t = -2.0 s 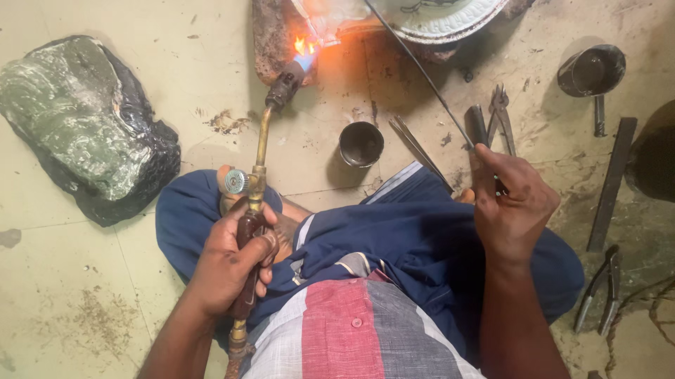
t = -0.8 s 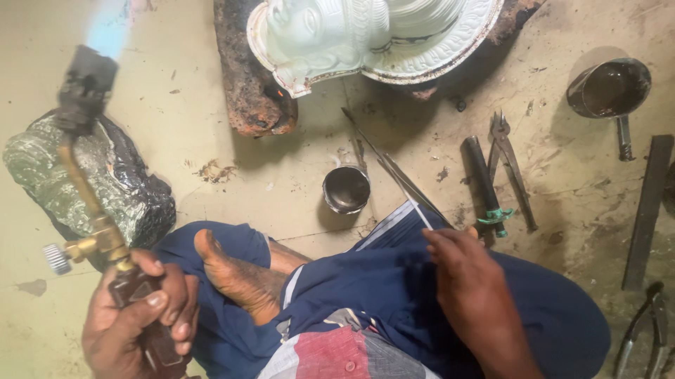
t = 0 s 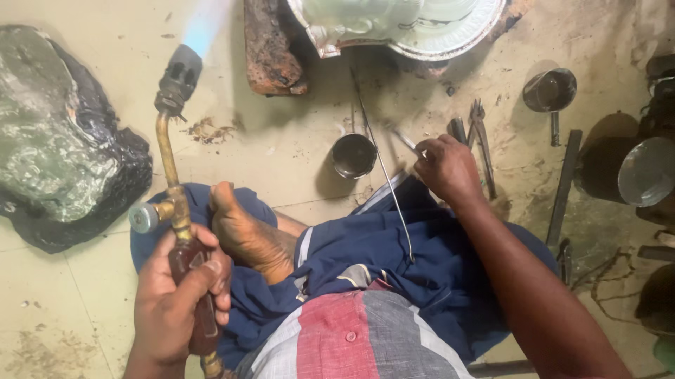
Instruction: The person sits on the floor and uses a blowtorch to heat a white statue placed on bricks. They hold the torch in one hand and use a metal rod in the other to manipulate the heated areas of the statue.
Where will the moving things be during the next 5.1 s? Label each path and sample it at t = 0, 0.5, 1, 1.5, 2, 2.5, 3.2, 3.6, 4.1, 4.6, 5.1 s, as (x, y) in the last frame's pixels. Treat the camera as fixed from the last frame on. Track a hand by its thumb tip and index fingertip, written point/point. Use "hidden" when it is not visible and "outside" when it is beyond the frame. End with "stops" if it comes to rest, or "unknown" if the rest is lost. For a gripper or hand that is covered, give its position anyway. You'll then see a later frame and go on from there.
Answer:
brass blowtorch with brown handle: (178, 208) (254, 221) (185, 231) (241, 222) (148, 216) (180, 216) (243, 221) (218, 222) (220, 219) (223, 218) (227, 218)
metal tweezers: (411, 145) (409, 181) (366, 174) (367, 172) (349, 60) (346, 56) (379, 176) (368, 161) (365, 162) (369, 160) (360, 164)
left hand: (215, 263)/(211, 243) (271, 279)/(272, 261) (217, 287)/(217, 264) (258, 285)/(261, 263) (192, 270)/(189, 248) (214, 271)/(213, 249) (264, 280)/(266, 258) (244, 280)/(244, 260) stops
right hand: (418, 162)/(417, 152) (414, 190)/(408, 178) (384, 180)/(387, 184) (387, 176)/(385, 172) (368, 70)/(365, 63) (366, 62)/(361, 56) (398, 181)/(402, 183) (384, 171)/(390, 175) (384, 168)/(391, 173) (390, 158)/(393, 166) (381, 167)/(380, 168)

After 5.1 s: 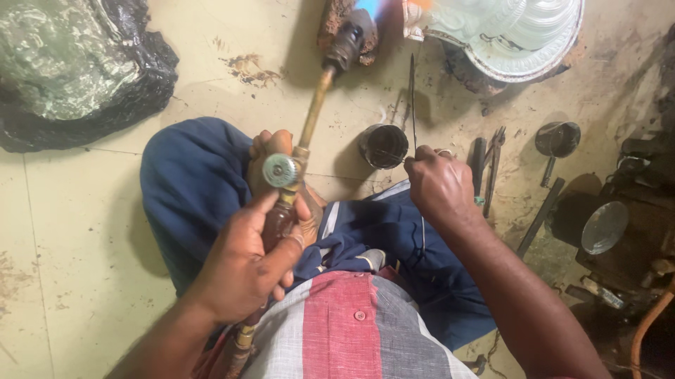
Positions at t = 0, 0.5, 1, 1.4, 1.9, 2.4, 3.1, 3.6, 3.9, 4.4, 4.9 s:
brass blowtorch with brown handle: (296, 166) (314, 170) (276, 152) (294, 140) (290, 136) (260, 124) (268, 135) (280, 143) (278, 144) (284, 145) (258, 133)
metal tweezers: (402, 160) (409, 155) (406, 155) (408, 150) (417, 149) (448, 49) (448, 51) (417, 160) (410, 160) (411, 150) (425, 161)
left hand: (302, 236)/(304, 216) (313, 236)/(316, 221) (282, 219)/(290, 199) (300, 211)/(301, 196) (296, 206)/(296, 192) (280, 198)/(280, 180) (283, 206)/(285, 187) (292, 213)/(293, 195) (288, 216)/(292, 194) (290, 216)/(293, 196) (276, 206)/(278, 183)
right hand: (417, 169)/(411, 170) (423, 164)/(417, 163) (419, 165)/(420, 170) (420, 162)/(414, 162) (432, 158)/(430, 146) (464, 68)/(462, 54) (463, 72)/(464, 57) (428, 166)/(426, 170) (422, 169)/(423, 174) (427, 159)/(422, 160) (440, 170)/(434, 169)

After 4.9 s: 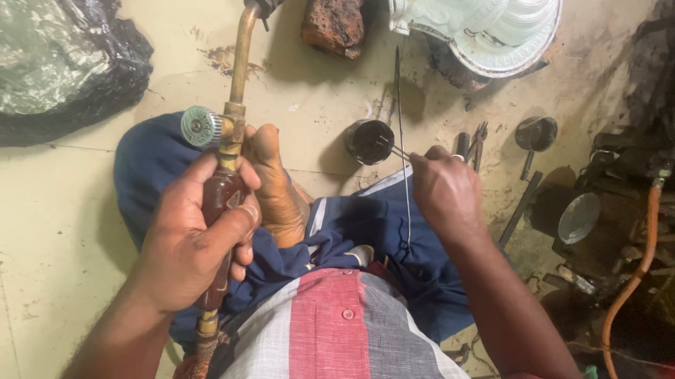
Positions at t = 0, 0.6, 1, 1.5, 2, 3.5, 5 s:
brass blowtorch with brown handle: (232, 128) (280, 156) (276, 153) (275, 152) (275, 152) (238, 130) (306, 156)
metal tweezers: (405, 156) (392, 160) (389, 160) (384, 159) (385, 155) (447, 54) (411, 174)
left hand: (253, 205)/(255, 181) (287, 225)/(290, 206) (278, 227)/(284, 204) (279, 224)/(283, 202) (282, 223)/(283, 204) (264, 209)/(263, 182) (309, 219)/(311, 201)
right hand: (420, 165)/(414, 163) (405, 168)/(405, 172) (405, 171)/(404, 175) (396, 170)/(399, 177) (396, 166)/(395, 169) (451, 74)/(453, 67) (398, 170)/(409, 168)

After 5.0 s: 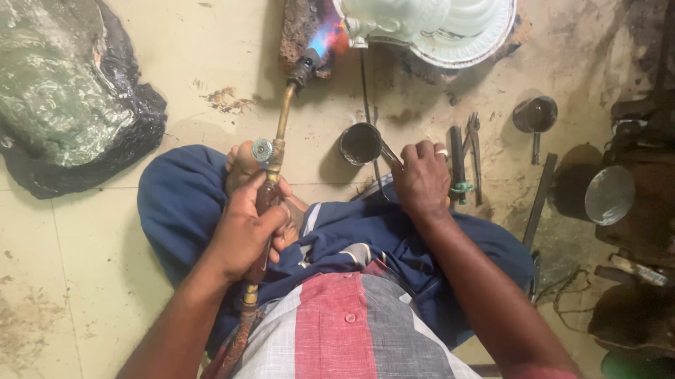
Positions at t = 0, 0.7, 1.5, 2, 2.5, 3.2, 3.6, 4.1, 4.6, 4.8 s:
brass blowtorch with brown handle: (276, 155) (285, 150) (286, 140) (282, 135) (278, 137) (275, 138) (277, 137) stops
long thin metal rod: (371, 142) (364, 127) (408, 132) (504, 141) (454, 109) (443, 105) (437, 103) (430, 100) stops
metal tweezers: (393, 160) (413, 159) stops
left hand: (287, 208)/(289, 193) (291, 209)/(295, 193) (294, 202)/(296, 181) (289, 197)/(291, 179) (285, 198)/(287, 179) (282, 197)/(284, 179) (283, 198)/(285, 181) (284, 201)/(286, 184) stops
right hand: (395, 163)/(406, 159) (369, 171)/(376, 162) (418, 172)/(419, 163) (491, 175)/(497, 169) (455, 149)/(458, 146) (451, 146)/(454, 147) (451, 147)/(450, 145) (447, 143)/(446, 144) stops

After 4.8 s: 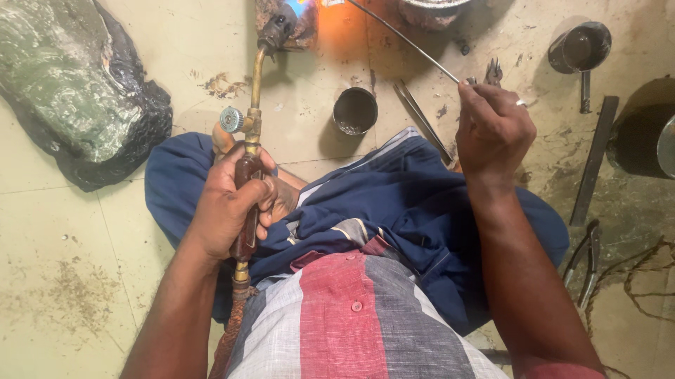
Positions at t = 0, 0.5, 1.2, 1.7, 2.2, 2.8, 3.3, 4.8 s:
brass blowtorch with brown handle: (253, 123) (253, 124) (252, 124) (252, 124) (251, 123) (251, 125) (220, 126) (259, 131)
left hand: (268, 184)/(272, 168) (268, 183)/(271, 168) (266, 183)/(270, 168) (267, 183)/(270, 168) (268, 182)/(271, 167) (268, 185)/(270, 169) (245, 183)/(244, 166) (275, 190)/(277, 174)

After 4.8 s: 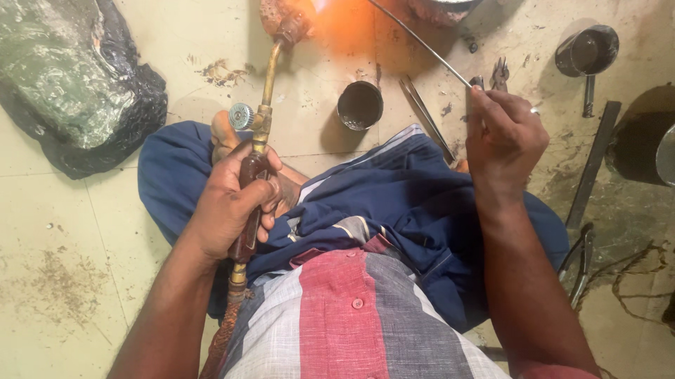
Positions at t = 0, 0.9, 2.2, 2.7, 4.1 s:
brass blowtorch with brown handle: (262, 120) (257, 120) (269, 133) (269, 133) (231, 123)
long thin metal rod: (422, 42) (425, 41) (453, 35) (464, 22) (469, 23)
left hand: (275, 183)/(278, 166) (270, 184)/(274, 167) (275, 197)/(280, 179) (274, 196)/(280, 177) (250, 188)/(253, 167)
right hand: (475, 96)/(475, 94) (487, 95)/(482, 92) (515, 72)/(504, 72) (542, 62)/(520, 55) (542, 53)/(524, 47)

